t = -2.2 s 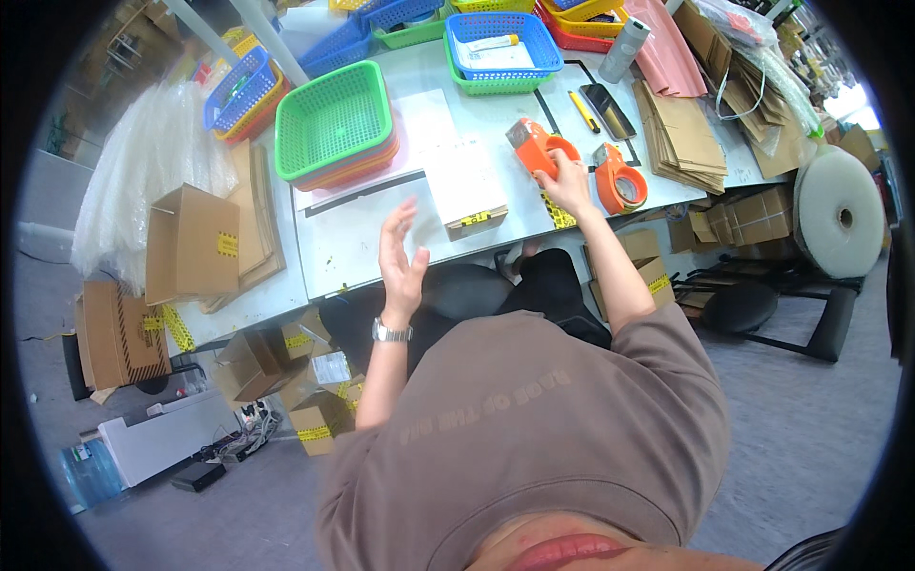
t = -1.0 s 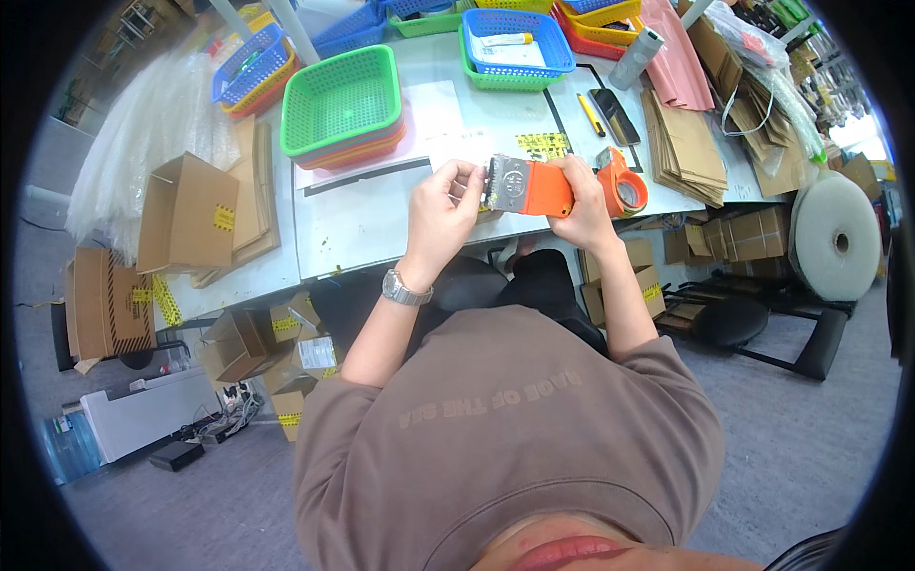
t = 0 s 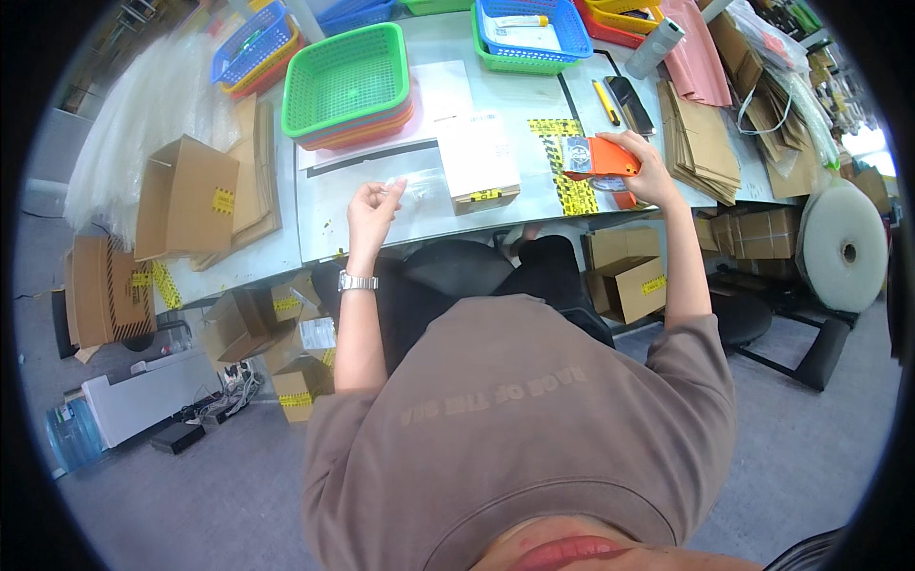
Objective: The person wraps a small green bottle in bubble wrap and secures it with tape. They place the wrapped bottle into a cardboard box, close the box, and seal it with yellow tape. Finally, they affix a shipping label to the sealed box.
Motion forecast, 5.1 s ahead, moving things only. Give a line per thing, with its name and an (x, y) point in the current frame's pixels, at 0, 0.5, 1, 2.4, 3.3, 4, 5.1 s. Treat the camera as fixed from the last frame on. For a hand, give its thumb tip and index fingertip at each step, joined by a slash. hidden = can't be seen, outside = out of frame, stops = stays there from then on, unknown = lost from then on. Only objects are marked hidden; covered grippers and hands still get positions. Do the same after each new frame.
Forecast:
orange tape dispenser with clear tape: (600, 158) (591, 164) (583, 169) (536, 196) (544, 217) (588, 208) (547, 177)
small sealed cardboard box with shipping label and yellow tape: (478, 158) (478, 158) (478, 158) (476, 158) (472, 160) (474, 157) (474, 181)
left hand: (401, 182)/(391, 191) (429, 195)/(401, 202) (435, 195)/(402, 204) (472, 157)/(453, 122) (506, 187)/(493, 129) (522, 171)/(509, 118) (493, 151)/(490, 160)
right hand: (618, 169)/(601, 136) (612, 171)/(591, 142) (604, 174)/(581, 146) (542, 214)/(520, 181) (550, 225)/(545, 204) (596, 220)/(579, 188) (567, 198)/(535, 157)

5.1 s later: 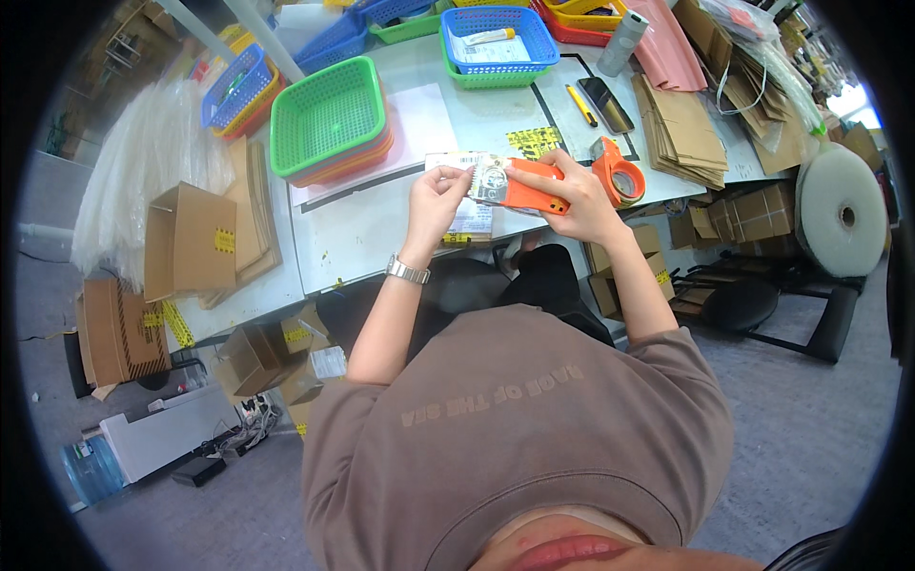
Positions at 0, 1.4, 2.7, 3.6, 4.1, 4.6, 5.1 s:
orange tape dispenser with clear tape: (525, 188) (537, 195) (503, 221) (537, 207) (513, 206) (554, 193) (535, 200)
small sealed cardboard box with shipping label and yellow tape: (462, 200) (462, 200) (442, 199) (449, 218) stops
left hand: (471, 170)/(471, 179) (422, 191)/(413, 203) (481, 197)/(465, 150) (441, 185)/(444, 170) (460, 194)/(466, 202) (390, 181)/(383, 189) (408, 187)/(401, 197)
right hand: (548, 207)/(509, 171) (553, 212)/(526, 183) (519, 238)/(502, 218) (553, 226)/(524, 190) (538, 226)/(497, 194) (571, 210)/(545, 178) (551, 217)/(527, 187)

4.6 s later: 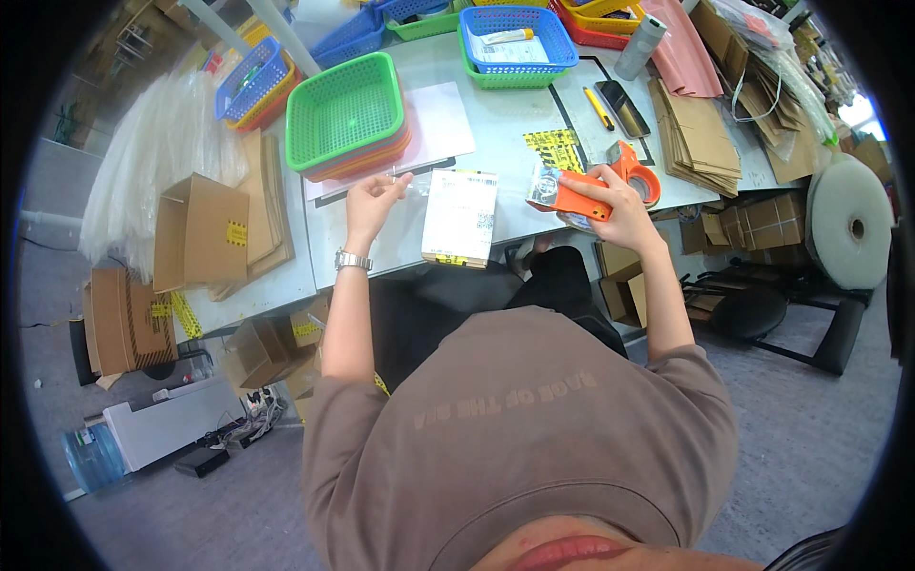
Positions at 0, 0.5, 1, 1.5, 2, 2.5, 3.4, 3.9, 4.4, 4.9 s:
orange tape dispenser with clear tape: (572, 196) (552, 202) (536, 205) (537, 248) (530, 183) (559, 168) stops
small sealed cardboard box with shipping label and yellow tape: (460, 217) (460, 217) (460, 217) (434, 227) (428, 219) (441, 225) (450, 216) (454, 182) (444, 212) (303, 373)
left hand: (407, 178)/(399, 186) (424, 185)/(416, 194) (410, 191)/(398, 182) (477, 198)/(465, 162) (473, 202)/(453, 173) (404, 190)/(410, 170) (462, 246)/(441, 206) (427, 186)/(416, 178) (432, 269)/(360, 230) (334, 393)/(285, 354)
right hand: (587, 213)/(563, 180) (567, 219)/(544, 189) (552, 222)/(526, 193) (551, 260)/(529, 232) (546, 197)/(533, 175) (497, 181)/(504, 155) (479, 166)/(470, 157) (476, 187)/(484, 171) (489, 224)/(493, 178) (451, 249)/(438, 237)

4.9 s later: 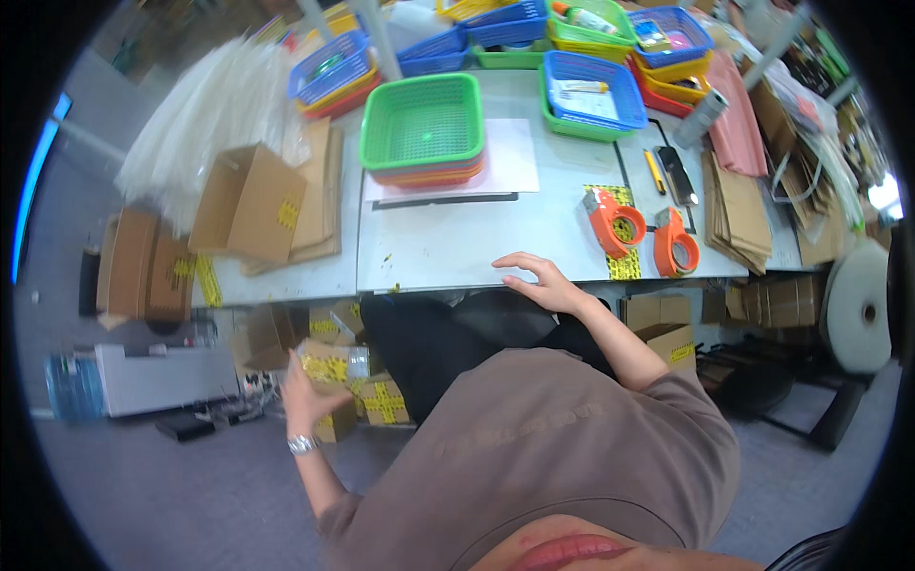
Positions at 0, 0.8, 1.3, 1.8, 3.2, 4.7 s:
blue plastic basket holding a tube and a paper slip: (593, 93) (593, 93) (593, 93) (587, 81) (518, 233) (518, 233)
left hand: (354, 397)/(312, 347) (504, 305)/(508, 269) (459, 251)/(444, 225) (461, 253)/(443, 234) (456, 256)/(436, 225) (591, 273)/(615, 229)
right hand: (506, 281)/(495, 266) (780, 407)/(712, 427) (604, 114)/(596, 138) (613, 93)/(610, 106) (714, 113)/(672, 154) (751, 227)/(667, 231)

